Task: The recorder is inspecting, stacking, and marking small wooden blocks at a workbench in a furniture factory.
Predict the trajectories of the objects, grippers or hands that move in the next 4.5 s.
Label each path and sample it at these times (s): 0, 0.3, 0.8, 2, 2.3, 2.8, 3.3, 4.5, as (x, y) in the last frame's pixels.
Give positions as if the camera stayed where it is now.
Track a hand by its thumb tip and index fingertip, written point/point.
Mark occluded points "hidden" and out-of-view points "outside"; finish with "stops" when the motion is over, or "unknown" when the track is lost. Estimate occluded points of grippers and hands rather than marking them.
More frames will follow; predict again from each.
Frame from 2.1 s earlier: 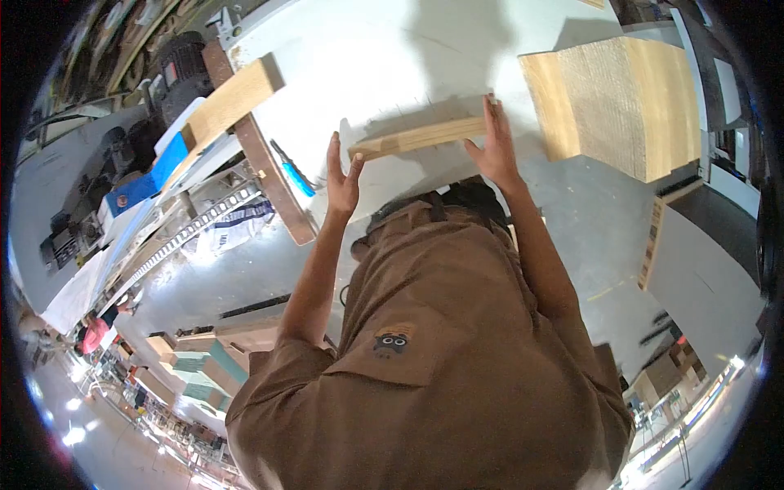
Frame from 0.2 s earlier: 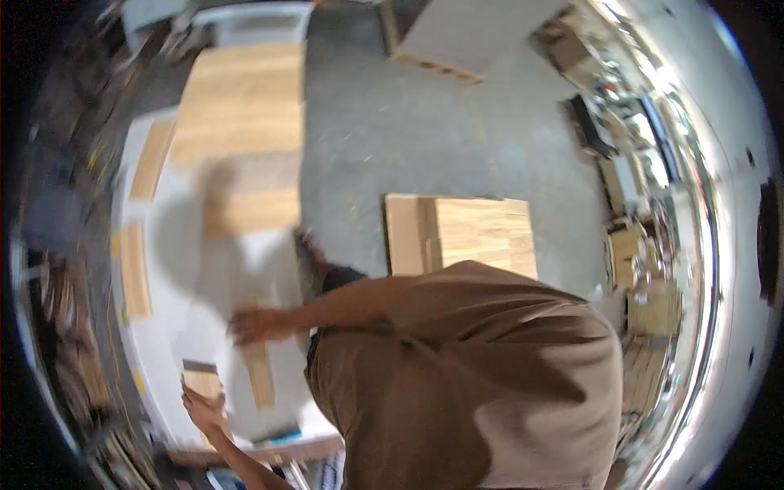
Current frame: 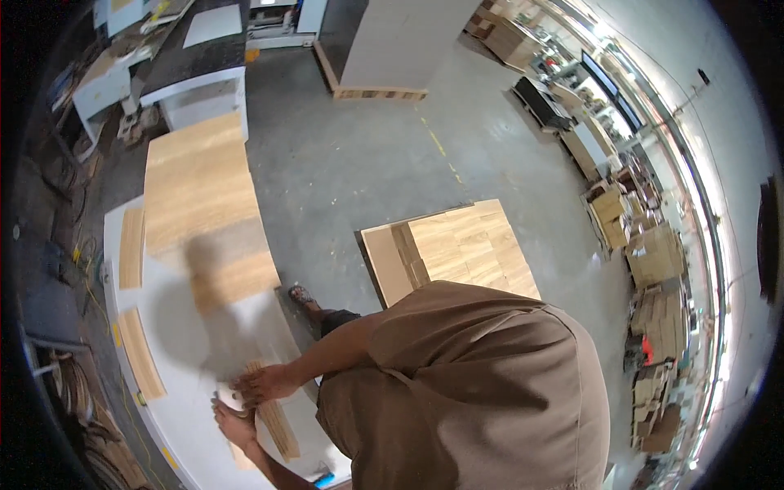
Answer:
light wooden board: (236, 429) (261, 420) hidden hidden hidden hidden hidden hidden
light wooden board: hidden hidden hidden outside outside outside (244, 472) hidden
left hand: (248, 410)/(215, 401) (251, 407)/(243, 401) (288, 440)/(269, 449) (294, 429)/(277, 455) (300, 433)/(275, 448) outside (256, 472)/(218, 469) (297, 441)/(280, 453)
right hand: (262, 402)/(242, 405) (264, 407)/(241, 409) (264, 392)/(239, 387) (270, 375)/(232, 358) (271, 392)/(246, 401) (272, 398)/(259, 403) (263, 417)/(255, 417) (280, 381)/(243, 360)

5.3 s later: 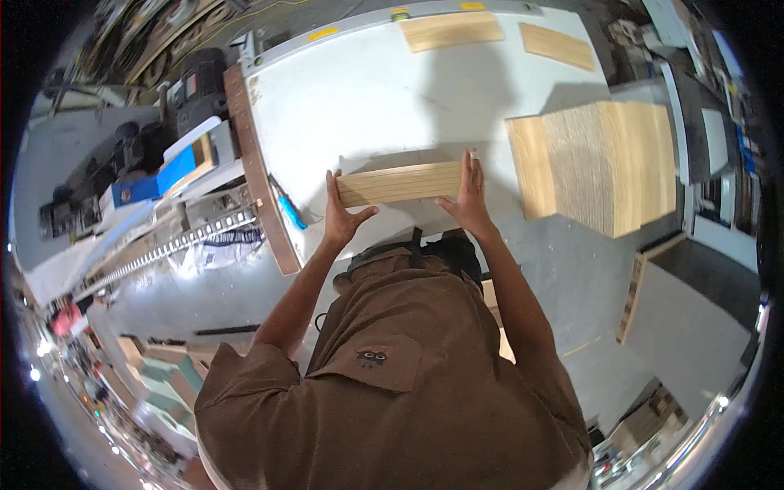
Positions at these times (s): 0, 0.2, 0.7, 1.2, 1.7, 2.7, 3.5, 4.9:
stack of light wooden boards: (402, 184) (392, 184) (394, 184) (399, 185) (414, 183) (407, 178) (415, 179) (537, 178)
light wooden board: (196, 163) (196, 163) (208, 154) (346, 120) (421, 174) hidden hidden hidden
left hand: (375, 208)/(331, 170) (364, 208)/(338, 170) (256, 166)/(236, 115) (373, 145)/(360, 92) (405, 190)/(400, 153) (374, 199)/(334, 166) (353, 197)/(346, 165) (484, 121)/(470, 118)
right hand: (435, 198)/(462, 152) (417, 198)/(420, 149) (409, 195)/(409, 164) (405, 193)/(405, 162) (403, 188)/(410, 149) (435, 195)/(467, 149) (445, 194)/(458, 148) (514, 212)/(505, 206)

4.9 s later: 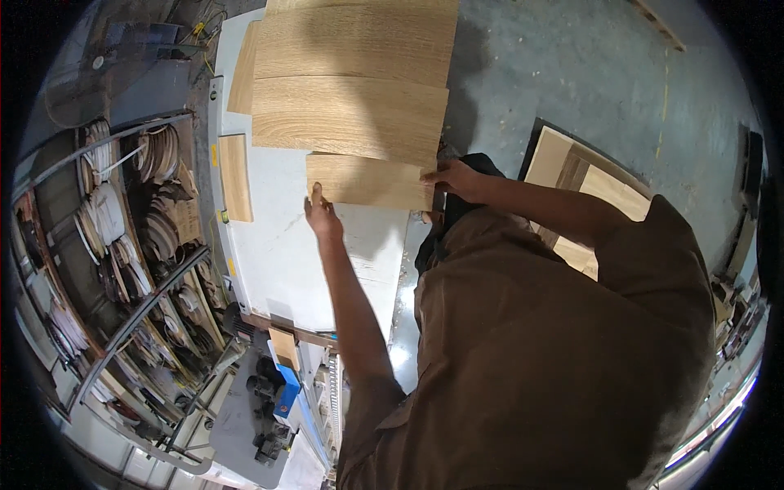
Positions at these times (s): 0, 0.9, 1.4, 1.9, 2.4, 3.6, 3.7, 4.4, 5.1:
stack of light wooden boards: (370, 181) (356, 181) (312, 205) (364, 181) (359, 161) stops
left hand: (319, 185)/(321, 181) (293, 170)/(290, 167) (293, 170)/(295, 163) (308, 186)/(325, 175) (351, 157)/(359, 150) (359, 283)/(360, 285) (360, 282)/(360, 285) (368, 288)/(361, 292) (366, 287)/(358, 291)
right hand: (423, 179)/(422, 173) (406, 177)/(405, 162) (406, 171)/(408, 165) (419, 172)/(415, 176) (443, 157)/(436, 151) (395, 211)/(377, 205) (387, 208)/(368, 203) (376, 175)/(352, 165) (369, 178)/(349, 165)

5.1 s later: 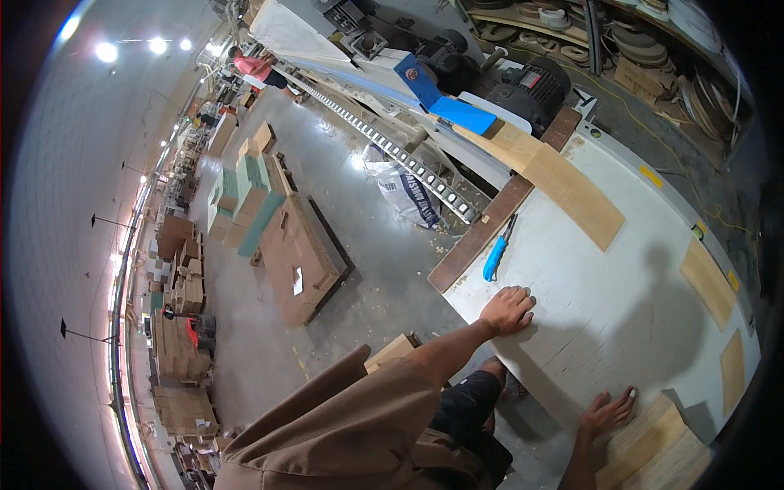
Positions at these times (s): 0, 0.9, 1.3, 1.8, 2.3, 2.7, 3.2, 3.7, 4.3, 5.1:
left hand: (529, 315)/(530, 301) (527, 315)/(530, 301) (515, 307)/(519, 294) (511, 303)/(511, 296) (513, 303)/(515, 290) (523, 306)/(521, 297) (524, 305)/(525, 294) (515, 307)/(515, 294) stops
right hand: (611, 392)/(632, 386) (608, 394)/(631, 386) (596, 391)/(626, 384) (593, 386)/(622, 381) (588, 381)/(621, 380) (593, 382)/(622, 380) (591, 379)/(622, 379) (591, 381)/(621, 380) stops

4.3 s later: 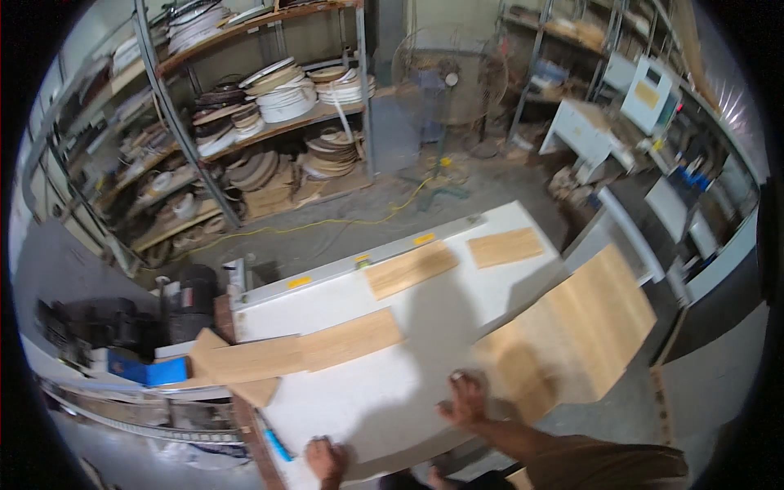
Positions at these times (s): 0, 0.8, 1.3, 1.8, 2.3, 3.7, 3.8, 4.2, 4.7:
left hand: (336, 445)/(327, 440) (330, 446)/(322, 442) (332, 443)/(324, 442) (333, 441)/(325, 441) (334, 439)/(327, 439) (342, 433)/(362, 453) (347, 428)/(367, 448) (347, 424)/(362, 445) (337, 433)/(358, 458)
right hand: (439, 406)/(452, 377) (438, 406)/(451, 374) (438, 402)/(452, 371) (440, 399)/(454, 370) (438, 400)/(452, 370) (430, 391)/(435, 420) (435, 388)/(438, 419) (436, 385)/(423, 414) (441, 388)/(433, 418)

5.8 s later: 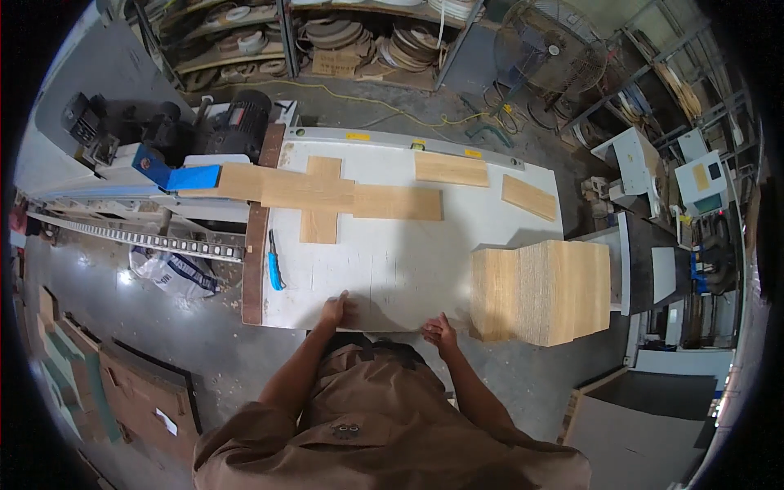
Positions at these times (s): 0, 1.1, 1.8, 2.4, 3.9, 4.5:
light wooden board: (397, 203) (397, 203) (412, 236) (370, 298) (367, 306) (358, 309)
light wooden board: (307, 191) (392, 191) (434, 230) (390, 287) (384, 294) (375, 298)
light wooden board: (321, 202) (321, 202) (321, 202) (321, 202) (360, 267) (375, 284)
light wooden board: (230, 184) (230, 184) (230, 184) (230, 184) (230, 184) (309, 182)
left hand: (345, 290)/(355, 307) (391, 219)/(403, 176) (384, 246)/(417, 212) (352, 299)/(354, 264) (334, 244)/(337, 247) (303, 194)/(301, 154)
right hand: (443, 312)/(427, 320) (412, 382)/(410, 382) (405, 285)/(419, 271) (368, 303)/(369, 292) (370, 299)/(367, 278) (362, 302)/(362, 284)

